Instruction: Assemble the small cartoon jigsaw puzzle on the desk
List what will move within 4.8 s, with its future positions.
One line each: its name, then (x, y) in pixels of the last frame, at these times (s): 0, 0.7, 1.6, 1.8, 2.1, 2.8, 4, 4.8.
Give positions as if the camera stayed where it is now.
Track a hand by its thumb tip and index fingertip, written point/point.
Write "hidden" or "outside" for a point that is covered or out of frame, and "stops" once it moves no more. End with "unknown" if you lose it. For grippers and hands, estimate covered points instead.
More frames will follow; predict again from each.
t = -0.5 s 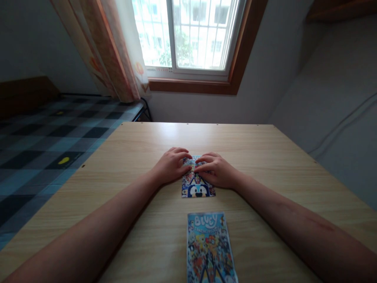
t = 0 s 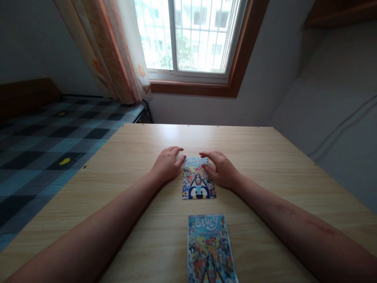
small cartoon jigsaw puzzle: (199, 177) (199, 177) (195, 177) (201, 175) (229, 169) (268, 152) (269, 139) (275, 141)
left hand: (185, 156)/(185, 151) (195, 169)/(188, 152) (176, 145)/(174, 140) stops
right hand: (204, 165)/(198, 155) (207, 161)/(203, 149) (196, 192)/(188, 176) (203, 195)/(194, 176) (228, 187)/(222, 169) (277, 165)/(270, 163) (272, 153)/(272, 146) (248, 274)/(237, 224)

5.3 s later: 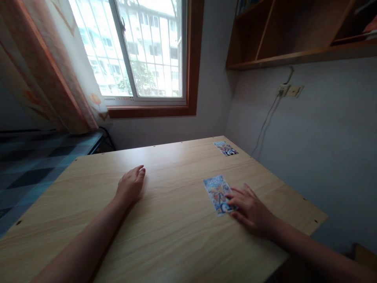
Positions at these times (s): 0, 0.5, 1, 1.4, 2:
Bluey reference picture sheet: (221, 194) (244, 164) stops
left hand: (142, 170)/(143, 167) (142, 169)/(143, 167) (142, 171)/(143, 169) (143, 171)/(144, 171) (142, 177)/(144, 178)
right hand: (233, 215)/(228, 207) (249, 172)/(245, 167) (249, 171)/(245, 164) stops

